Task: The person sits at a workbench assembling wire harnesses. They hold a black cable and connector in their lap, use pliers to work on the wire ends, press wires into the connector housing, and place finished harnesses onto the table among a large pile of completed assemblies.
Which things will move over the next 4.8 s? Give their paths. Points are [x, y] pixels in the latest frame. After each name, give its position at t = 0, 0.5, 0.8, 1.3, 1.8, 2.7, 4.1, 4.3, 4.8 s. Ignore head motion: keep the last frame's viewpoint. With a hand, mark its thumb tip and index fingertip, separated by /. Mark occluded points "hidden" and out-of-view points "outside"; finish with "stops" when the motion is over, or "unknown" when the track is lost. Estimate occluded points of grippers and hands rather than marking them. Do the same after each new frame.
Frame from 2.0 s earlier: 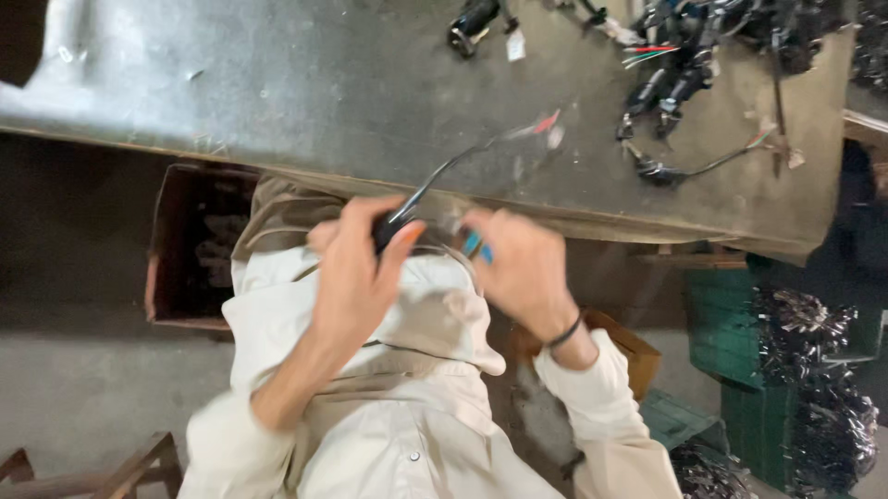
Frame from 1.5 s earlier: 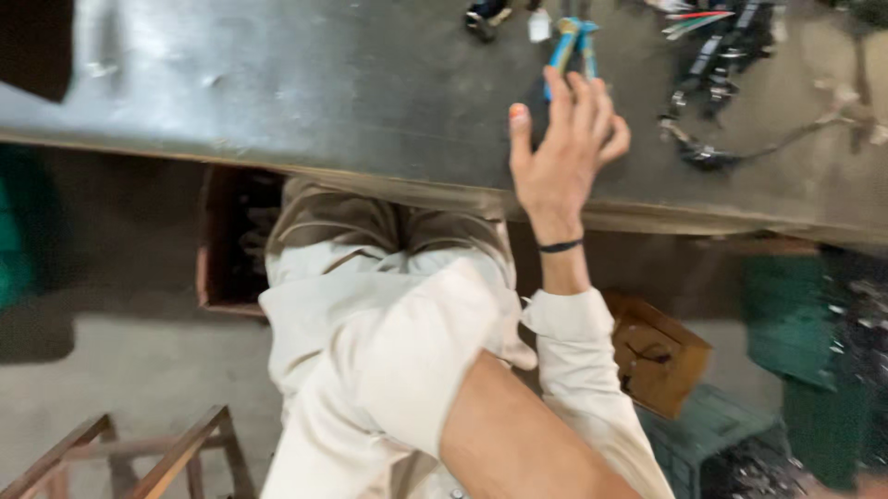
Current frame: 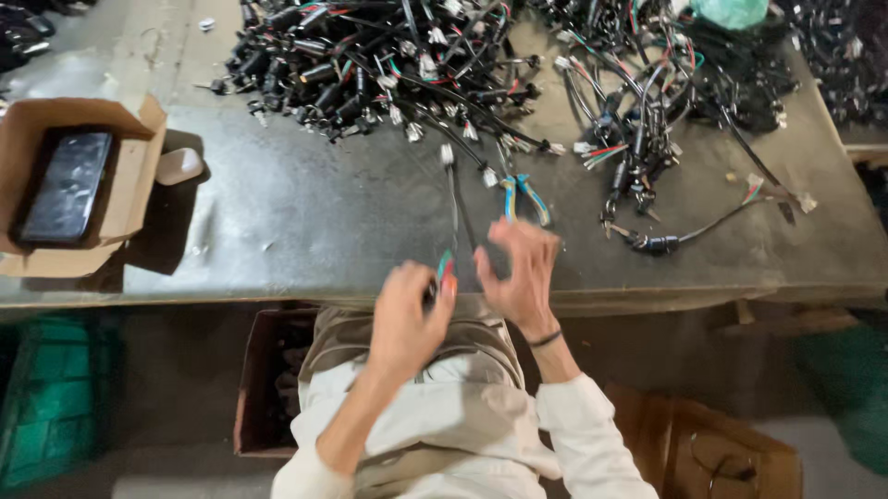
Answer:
black key-switch wire harness: [451, 243] [428, 317] [391, 298] [424, 321] [472, 341] [510, 347] [500, 403] [506, 359] [497, 324]
left hand: [454, 288]/[439, 291] [353, 329]/[369, 302] [437, 348]/[446, 337] [422, 332]/[435, 312] [430, 327]/[414, 306] [451, 382]/[460, 375] [450, 396]/[443, 379] [458, 378]/[454, 358] [464, 360]/[488, 344]
right hand: [475, 266]/[487, 241] [521, 318]/[516, 303] [443, 397]/[457, 390] [488, 382]/[505, 389] [550, 348]/[571, 331] [488, 365]/[480, 356] [465, 402]/[460, 388] [474, 381]/[464, 366] [477, 366]/[469, 359]

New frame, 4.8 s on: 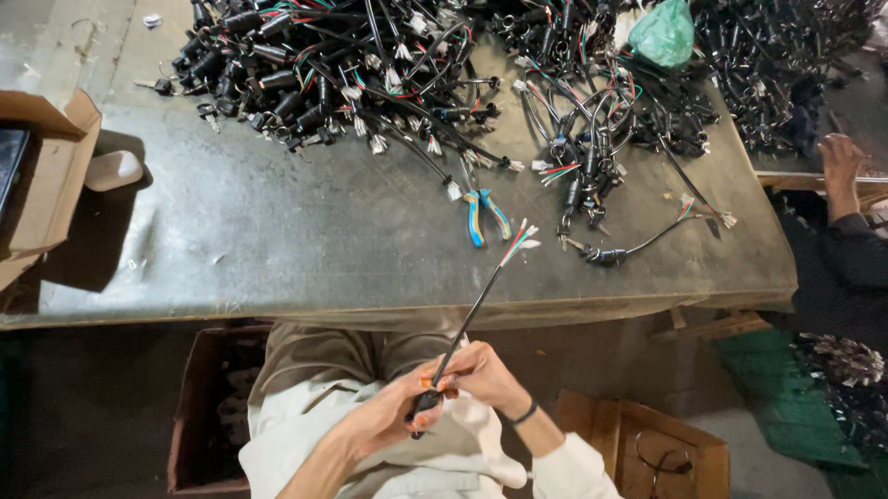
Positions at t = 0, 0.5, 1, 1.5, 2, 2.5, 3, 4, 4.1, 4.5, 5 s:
blue-handled pliers: [480, 205] [480, 205] [480, 205] [484, 259] [419, 414] [424, 384] [420, 405] [436, 410] [421, 402] [480, 328] [473, 236]
black key-switch wire harness: [458, 337] [460, 342] [476, 347] [404, 290] [428, 311] [442, 333] [426, 324] [451, 352] [423, 335] [454, 267] [636, 175]
black key-switch wire harness: [413, 148] [413, 148] [413, 148] [413, 148] [413, 148] [413, 148] [413, 148] [413, 148] [413, 148] [413, 148] [410, 205]
left hand: [426, 374]/[450, 357] [395, 401]/[401, 353] [411, 389]/[412, 348] [365, 364]/[354, 335] [377, 371]/[369, 346] [394, 405]/[385, 381] [390, 399]/[371, 373] [406, 439]/[388, 410] [393, 422]/[375, 399] [452, 316]/[434, 278] [419, 190]/[422, 182]
right hand: [438, 380]/[430, 373] [418, 378]/[414, 373] [425, 370]/[423, 358] [488, 286]/[494, 275] [426, 465]/[420, 421] [427, 384]/[420, 362] [417, 417]/[418, 394] [426, 415]/[430, 404] [427, 420]/[423, 398] [470, 343]/[478, 316] [457, 271]/[475, 232]

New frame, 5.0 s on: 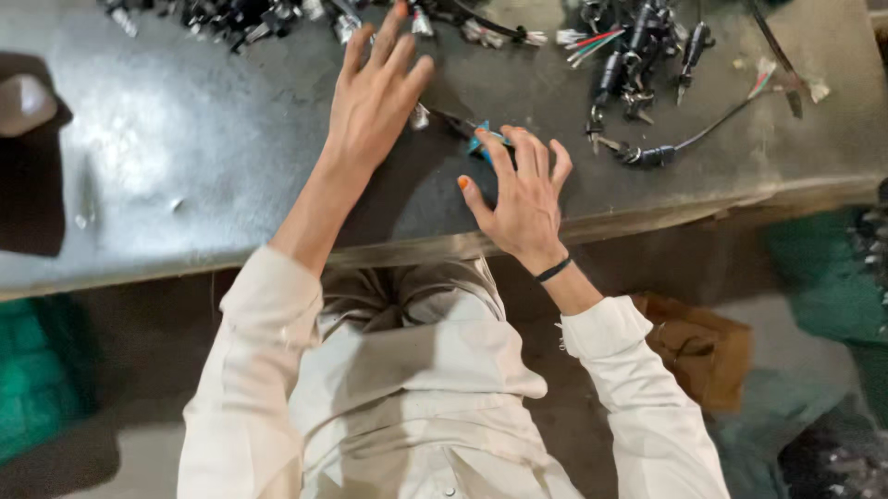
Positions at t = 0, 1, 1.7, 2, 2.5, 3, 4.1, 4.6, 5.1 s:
black key-switch wire harness: [384, 129] [398, 226] [390, 223] [377, 235] [392, 268] [457, 258] [495, 301] [507, 286] [496, 355]
left hand: [414, 82]/[416, 72] [428, 327]/[436, 308] [434, 326]/[435, 320] [433, 262]/[410, 290] [359, 238]/[382, 212] [390, 257]/[364, 233] [425, 295]/[413, 270] [430, 320]/[439, 306] [434, 329]/[426, 310]
right hand: [467, 182]/[485, 132] [451, 324]/[440, 343] [446, 339]/[440, 357] [439, 357]/[443, 377] [484, 327]/[479, 349] [603, 278]/[572, 267] [459, 292]/[456, 280] [480, 283]/[478, 273] [456, 336]/[444, 321]

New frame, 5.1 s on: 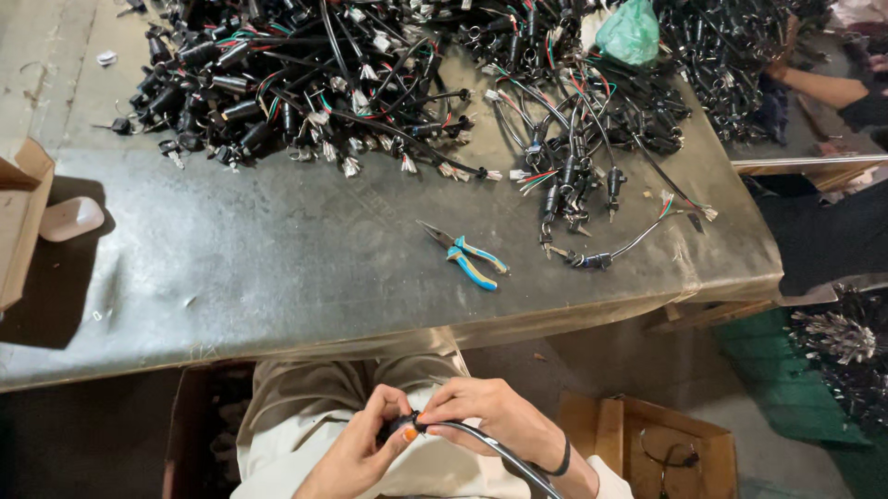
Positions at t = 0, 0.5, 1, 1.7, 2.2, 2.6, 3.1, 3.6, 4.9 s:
blue-handled pliers: [465, 255] [465, 255] [465, 255] [465, 255] [463, 253] [422, 398] [407, 397] [406, 419] [429, 409]
black key-switch wire harness: [475, 434] [475, 437] [450, 404] [455, 364] [449, 329] [385, 318] [411, 349] [402, 334] [394, 324]
left hand: [412, 432]/[404, 411] [408, 437]/[396, 420] [416, 417]/[410, 398] [415, 397]/[405, 357] [400, 404]/[378, 362] [361, 387]/[345, 363] [373, 420]/[363, 403] [377, 414]/[355, 396] [385, 390]/[361, 372]
right hand: [435, 433]/[424, 418] [425, 436]/[419, 420] [428, 417]/[418, 400] [429, 385]/[424, 379] [464, 283]/[481, 274] [433, 419]/[420, 399] [414, 400]/[405, 377] [407, 432]/[406, 407] [433, 408]/[427, 380]

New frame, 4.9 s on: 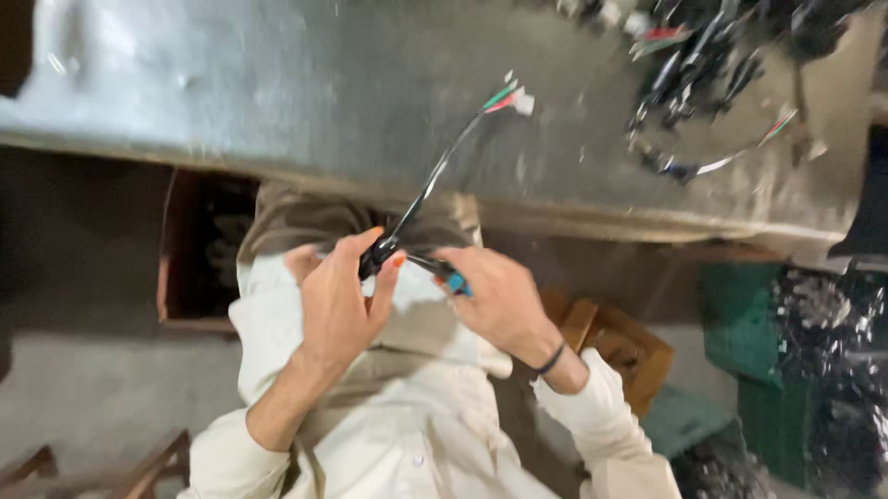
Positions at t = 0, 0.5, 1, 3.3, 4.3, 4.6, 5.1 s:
blue-handled pliers: [450, 277] [594, 36] stops
right hand: [446, 275]/[449, 247] [494, 144]/[525, 100] [486, 143]/[518, 101] [492, 138]/[518, 99] stops

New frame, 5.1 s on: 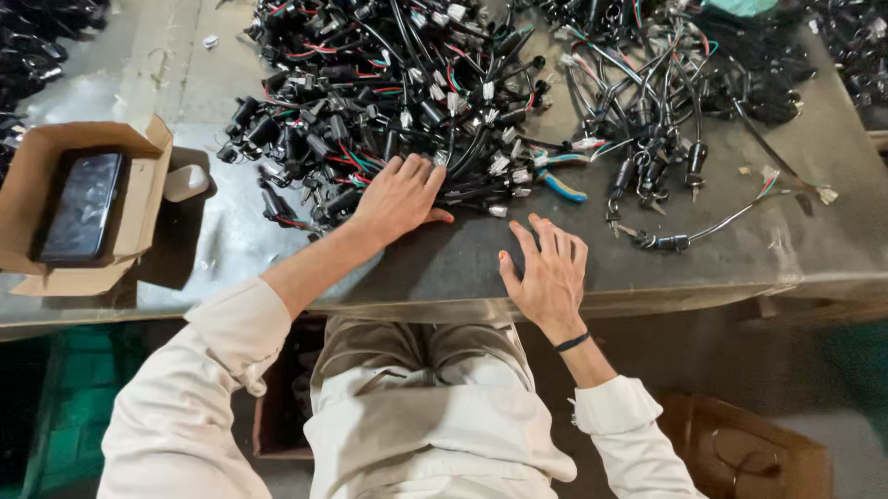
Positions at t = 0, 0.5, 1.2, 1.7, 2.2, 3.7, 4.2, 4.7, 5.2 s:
bunch of black wire harnesses: hidden [338, 8] outside hidden hidden hidden hidden hidden hidden
black key-switch wire harness: hidden hidden hidden hidden hidden [294, 55] [483, 371] [394, 334] [425, 339]
right hand: [504, 256]/[518, 224] [504, 264]/[517, 229] [504, 280]/[518, 242] [499, 272]/[513, 235] [499, 262]/[512, 228] [507, 258]/[517, 234] [559, 318]/[541, 302] [479, 439]/[476, 428] [560, 421]/[575, 405]

